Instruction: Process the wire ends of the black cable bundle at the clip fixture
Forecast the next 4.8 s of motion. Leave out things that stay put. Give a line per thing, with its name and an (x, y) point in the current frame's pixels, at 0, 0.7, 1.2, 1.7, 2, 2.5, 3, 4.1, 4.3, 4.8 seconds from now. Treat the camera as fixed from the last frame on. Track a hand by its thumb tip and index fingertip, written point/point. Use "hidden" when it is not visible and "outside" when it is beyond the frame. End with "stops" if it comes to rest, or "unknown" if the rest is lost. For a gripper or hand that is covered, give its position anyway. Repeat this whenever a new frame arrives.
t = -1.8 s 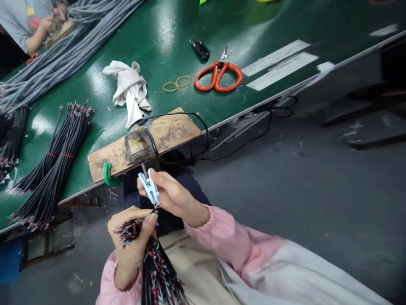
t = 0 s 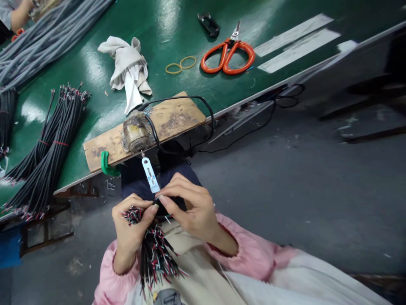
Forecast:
black cable bundle: (152, 241) (151, 240) (150, 239) (150, 238) (150, 238) (151, 238) (151, 237) (152, 236) (151, 236) (148, 248)
left hand: (157, 204)/(155, 207) (156, 203)/(152, 207) (153, 202)/(151, 206) (152, 202)/(150, 205) (153, 202)/(150, 205) (152, 202)/(149, 204) (149, 199)/(149, 203) (158, 196)/(156, 198) (158, 199)/(157, 200) (169, 209)/(159, 219)
right hand: (161, 194)/(155, 202) (155, 195)/(152, 198) (158, 194)/(156, 204) (157, 193)/(154, 202) (152, 194)/(150, 199) (150, 195)/(152, 199) (154, 192)/(155, 202) (147, 159)/(143, 180) (153, 158)/(146, 179) (152, 200)/(153, 205)

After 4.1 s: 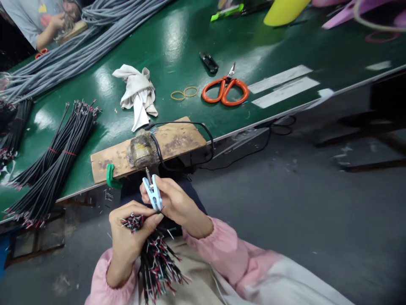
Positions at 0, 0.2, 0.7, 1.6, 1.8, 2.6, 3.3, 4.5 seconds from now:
black cable bundle: (154, 253) (153, 253) (148, 265) (152, 262) (153, 261) (130, 272) (149, 267) (151, 268)
left hand: (161, 212)/(159, 214) (160, 214)/(160, 216) (170, 226)/(160, 235) (159, 221)/(159, 234) (159, 221)/(157, 233) (170, 246)/(164, 258) (158, 220)/(159, 218) (173, 225)/(162, 236)
right hand: (154, 176)/(147, 195) (159, 174)/(149, 193) (155, 216)/(156, 220) (162, 217)/(156, 220) (159, 216)/(156, 221) (163, 246)/(167, 252) (159, 176)/(143, 200) (157, 223)/(154, 225)

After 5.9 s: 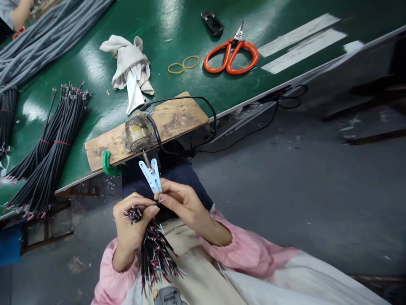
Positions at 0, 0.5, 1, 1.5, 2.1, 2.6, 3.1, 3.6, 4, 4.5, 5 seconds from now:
black cable bundle: (152, 240) (154, 241) (156, 241) (150, 249) (153, 243) (151, 247) (160, 249) (159, 242) (157, 240) (151, 237) (150, 249)
left hand: (159, 205)/(156, 206) (158, 203)/(156, 205) (159, 203)/(158, 206) (168, 211)/(164, 217) (157, 198)/(155, 204) (159, 199)/(158, 210) (179, 211)/(166, 215) (166, 206)/(163, 212) (165, 209)/(161, 210) (161, 198)/(158, 201) (173, 207)/(167, 222)
right hand: (159, 195)/(156, 203) (168, 198)/(156, 196) (166, 197)/(157, 198) (166, 203)/(161, 211) (153, 157)/(144, 181) (162, 171)/(153, 184) (156, 211)/(158, 211) (162, 189)/(161, 198) (160, 185)/(158, 193) (152, 155)/(142, 181) (157, 188)/(156, 194)

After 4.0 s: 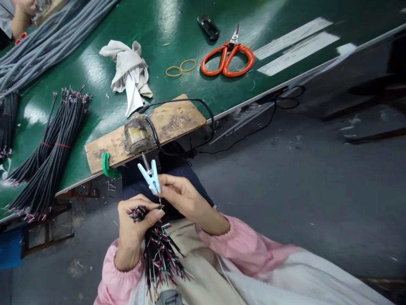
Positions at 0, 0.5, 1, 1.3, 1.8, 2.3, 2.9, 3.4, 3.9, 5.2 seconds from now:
black cable bundle: (156, 241) (151, 238) (149, 250) (159, 254) (153, 251) (151, 251) (156, 252) (154, 253) (150, 253) (143, 252)
left hand: (165, 210)/(160, 211) (160, 199)/(157, 202) (172, 208)/(166, 223) (182, 217)/(163, 220) (161, 206)/(161, 217) (163, 207)/(162, 218) (169, 207)/(163, 222) (165, 207)/(164, 224) (159, 206)/(159, 224) (155, 204)/(152, 223)
right hand: (159, 186)/(157, 194) (151, 156)/(141, 182) (156, 190)/(156, 196) (158, 204)/(162, 214) (164, 198)/(156, 200) (158, 206)/(158, 209) (156, 196)/(159, 207) (157, 200)/(158, 206) (155, 206)/(152, 204) (152, 196)/(155, 207)

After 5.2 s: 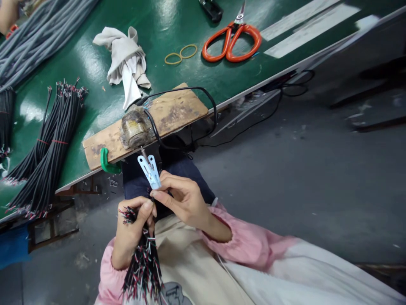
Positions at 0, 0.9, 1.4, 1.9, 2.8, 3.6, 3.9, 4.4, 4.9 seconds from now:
black cable bundle: (143, 247) (144, 248) (142, 244) (146, 239) (146, 242) (155, 238) stops
left hand: (155, 199)/(153, 219) (166, 206)/(162, 213) (156, 198)/(154, 198) (158, 195)/(157, 198) (157, 200)/(147, 212) (156, 197)/(156, 203) stops
right hand: (151, 191)/(155, 202) (158, 195)/(157, 198) (143, 151)/(142, 177) (155, 149)/(142, 178) (160, 198)/(164, 212) (160, 193)/(161, 205) (160, 194)/(156, 199) (158, 194)/(156, 199) (153, 190)/(157, 200)

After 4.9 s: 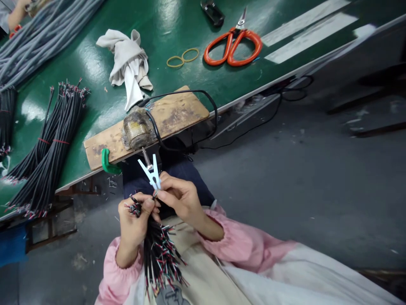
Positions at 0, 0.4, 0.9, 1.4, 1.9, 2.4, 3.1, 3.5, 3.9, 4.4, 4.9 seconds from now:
black cable bundle: (155, 238) (157, 238) (157, 233) (148, 252) (150, 240) (145, 247) (152, 248) (157, 247) (154, 249) (159, 240) (155, 246)
left hand: (156, 196)/(156, 206) (155, 195)/(155, 206) (156, 192)/(156, 206) (159, 205)/(160, 207) (160, 195)/(161, 198) (172, 204)/(167, 220) (169, 203)/(164, 213) (167, 200)/(163, 209) (156, 198)/(158, 212) (161, 197)/(159, 201) (159, 199)/(162, 210)
right hand: (153, 191)/(158, 201) (155, 196)/(152, 193) (154, 188)/(154, 196) (156, 159)/(144, 177) (155, 153)/(142, 177) (159, 187)/(159, 193) (157, 197)/(154, 201) (165, 186)/(163, 202) (165, 194)/(155, 197) (161, 189)/(161, 199) (159, 190)/(155, 197)

